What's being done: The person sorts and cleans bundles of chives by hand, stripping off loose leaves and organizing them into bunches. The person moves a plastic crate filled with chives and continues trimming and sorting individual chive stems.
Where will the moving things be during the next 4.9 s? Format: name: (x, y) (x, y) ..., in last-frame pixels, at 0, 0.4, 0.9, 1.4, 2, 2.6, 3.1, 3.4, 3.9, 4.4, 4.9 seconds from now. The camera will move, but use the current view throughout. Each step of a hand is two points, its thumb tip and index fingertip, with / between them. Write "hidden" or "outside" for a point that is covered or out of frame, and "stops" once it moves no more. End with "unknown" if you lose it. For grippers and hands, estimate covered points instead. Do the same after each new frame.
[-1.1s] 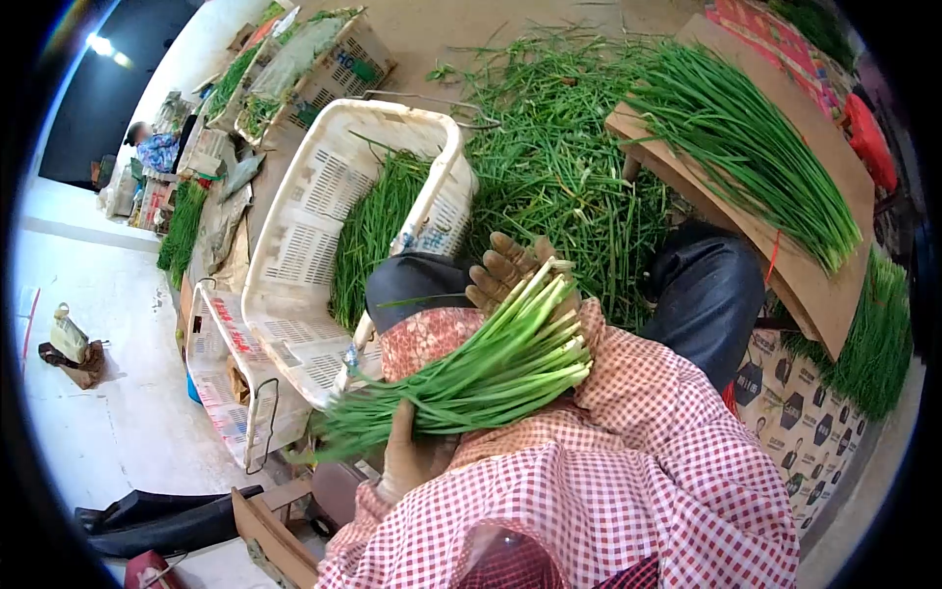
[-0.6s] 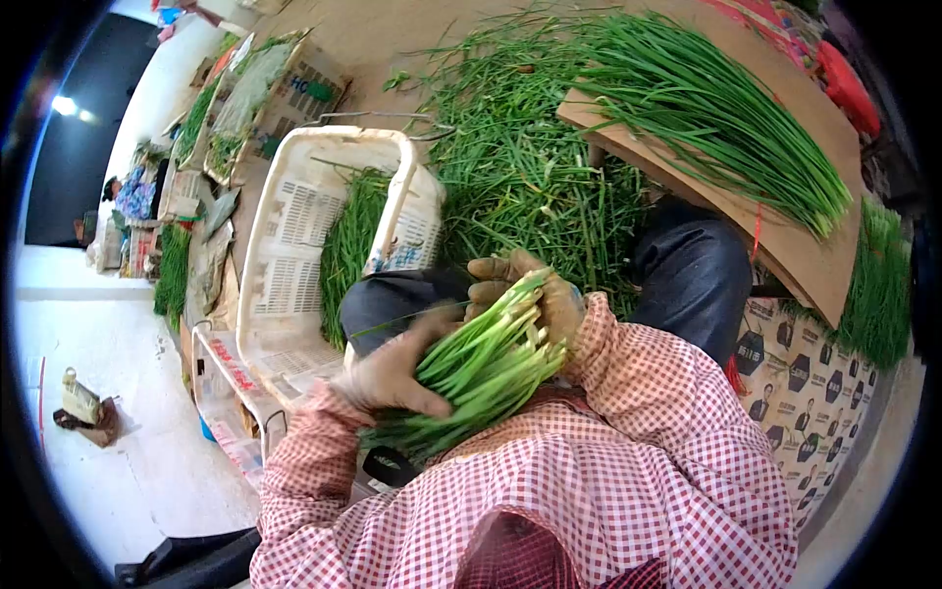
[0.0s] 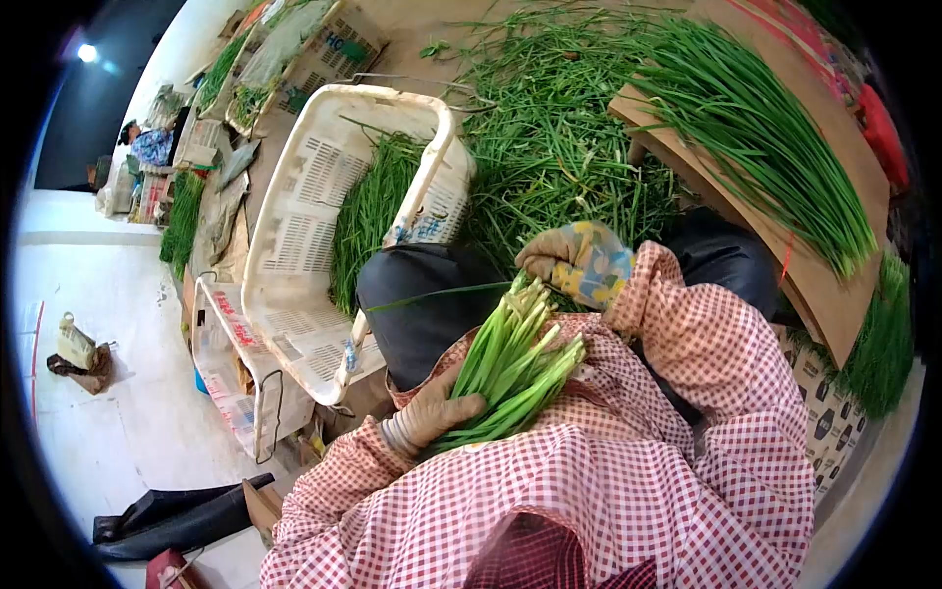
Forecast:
bunch of green chives: (508, 371) (506, 365) (504, 363) (516, 366) (512, 360) (470, 360) (479, 354) (484, 351) (492, 351) (491, 346) (488, 344)
left hand: (481, 401)/(497, 358) (485, 397)/(488, 345) (486, 395)/(494, 353) (499, 394)/(499, 354) (488, 404)/(484, 353) (442, 384)/(473, 354) (459, 375)/(473, 344) (465, 373)/(475, 343) (464, 365)/(481, 338) (456, 360)/(476, 339) (462, 379)/(467, 349)
right hand: (530, 264)/(523, 257) (540, 304)/(523, 241) (524, 322)/(509, 276) (529, 326)/(519, 300) (606, 103)/(573, 116) (482, 236)/(467, 271) (533, 338)/(509, 310) (504, 346)/(493, 319) (522, 324)/(516, 317) (531, 251)/(529, 246) (601, 186)/(606, 154)

